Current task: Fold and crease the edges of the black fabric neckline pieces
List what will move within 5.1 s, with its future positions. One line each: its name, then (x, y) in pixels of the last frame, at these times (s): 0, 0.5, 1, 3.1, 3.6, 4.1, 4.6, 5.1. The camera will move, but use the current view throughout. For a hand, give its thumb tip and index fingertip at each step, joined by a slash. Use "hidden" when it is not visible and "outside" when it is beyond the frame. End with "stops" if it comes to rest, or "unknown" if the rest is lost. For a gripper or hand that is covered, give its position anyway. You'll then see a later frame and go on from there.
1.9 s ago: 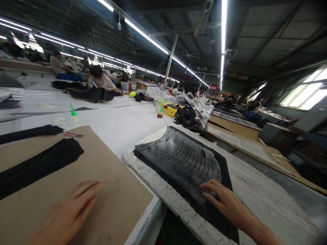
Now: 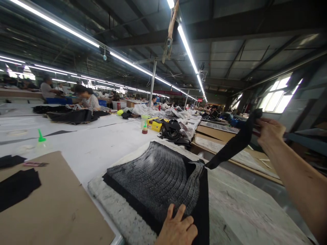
black curved fabric neckline piece: (239, 142) (245, 108) (83, 147) hidden hidden hidden hidden hidden
left hand: (196, 230)/(192, 231) (197, 229)/(197, 224) (12, 215)/(39, 190) unknown
right hand: (270, 113)/(267, 114) (264, 84)/(267, 80) (63, 157)/(57, 160) unknown

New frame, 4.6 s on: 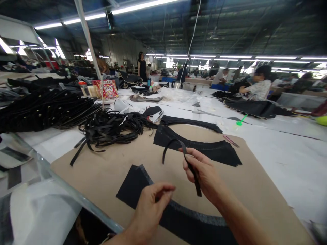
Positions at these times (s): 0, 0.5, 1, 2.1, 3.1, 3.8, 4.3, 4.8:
thin black tape strip: (184, 148) (200, 200) (188, 218) (186, 214) (196, 217) stops
left hand: (172, 186)/(174, 187) (187, 194)/(189, 199) (173, 209)/(175, 214) (174, 205)/(177, 208) (184, 214)/(194, 214) (190, 230)/(205, 224) (200, 238)/(213, 228) (207, 244)/(219, 233)
right hand: (182, 155)/(179, 152) (211, 205)/(223, 229) (202, 222)/(202, 235) (200, 215)/(201, 225) (201, 218)/(204, 217) (228, 225)/(234, 232) (226, 224)/(232, 231) (233, 227)/(239, 238)

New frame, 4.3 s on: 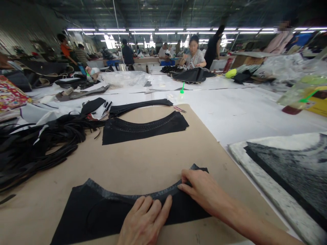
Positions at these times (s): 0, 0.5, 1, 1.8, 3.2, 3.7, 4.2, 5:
thin black tape strip: (152, 199) (153, 200) (152, 200) (152, 199) hidden hidden (150, 203) (134, 209)
left hand: (161, 215)/(170, 198) (168, 216)/(176, 198) (162, 213)/(173, 196) (165, 213)/(173, 198) unknown
right hand: (182, 184)/(186, 187) (184, 186)/(188, 192) (183, 185)/(187, 188) (195, 173)/(194, 176) (198, 191)/(191, 180) (201, 186)/(199, 178) (183, 212)/(172, 202) (154, 217)/(139, 207)

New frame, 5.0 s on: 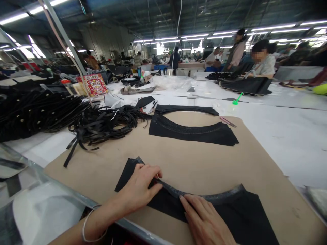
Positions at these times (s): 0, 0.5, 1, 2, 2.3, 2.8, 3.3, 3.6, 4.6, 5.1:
black curved fabric neckline piece: (179, 208) (179, 208) (179, 208) (179, 208) (179, 208) (179, 208) (179, 208) (179, 208) (157, 197) (156, 197)
thin black tape strip: (176, 197) (175, 196) (176, 195) (159, 187) (160, 187) (153, 184) (152, 182) (151, 183) hidden hidden
left hand: (160, 183)/(162, 181) (155, 180)/(158, 181) (156, 181)/(156, 180) (142, 170)/(145, 171) (143, 170)/(146, 168) (139, 163)/(141, 161) (138, 161)/(141, 159) (137, 162)/(141, 160) (136, 166)/(144, 160) (137, 167)/(140, 168)
right hand: (194, 215)/(179, 199) (194, 213)/(180, 199) (189, 208)/(175, 196) (167, 199)/(162, 187) (167, 200)/(161, 187) (154, 190)/(148, 178) (153, 189)/(148, 178) (153, 189)/(148, 178) (150, 176)/(147, 169) (146, 173)/(143, 172)

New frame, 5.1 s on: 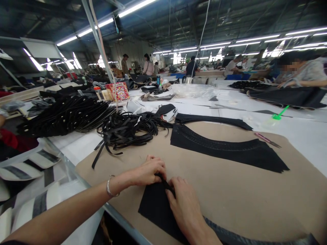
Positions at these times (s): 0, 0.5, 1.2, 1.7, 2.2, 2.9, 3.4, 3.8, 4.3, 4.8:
black curved fabric neckline piece: (192, 228) (191, 229) (190, 230) (190, 230) (189, 230) (188, 228) (186, 226) (186, 226) (193, 232) (205, 239)
left hand: (162, 181)/(164, 183) (162, 179)/(165, 184) (157, 178)/(166, 184) (151, 185)/(163, 186) (151, 186)/(164, 185) (150, 186)/(163, 185) (151, 188)/(163, 185) (151, 189)/(162, 186) (151, 185)/(161, 186) (167, 192)/(176, 194)
right hand: (171, 190)/(167, 188) (176, 196)/(166, 190) (175, 199)/(166, 186) (176, 201)/(165, 185) (174, 195)/(162, 184) (173, 195)/(161, 181) (172, 193)/(160, 178) (167, 190)/(156, 175) (173, 198)/(168, 184) (181, 204)/(175, 199)

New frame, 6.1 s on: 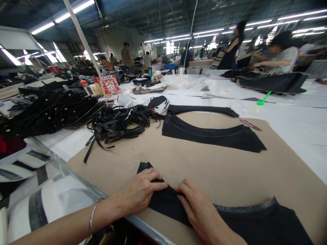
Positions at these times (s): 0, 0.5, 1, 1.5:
black curved fabric neckline piece: (194, 216) (198, 218) (198, 220) (200, 220)
left hand: (155, 186)/(170, 187) (164, 191)/(177, 194) (166, 197)/(182, 196) (168, 199)/(184, 199)
right hand: (181, 195)/(174, 198) (182, 196)/(176, 200) (193, 202)/(186, 207) (206, 209)/(197, 214)

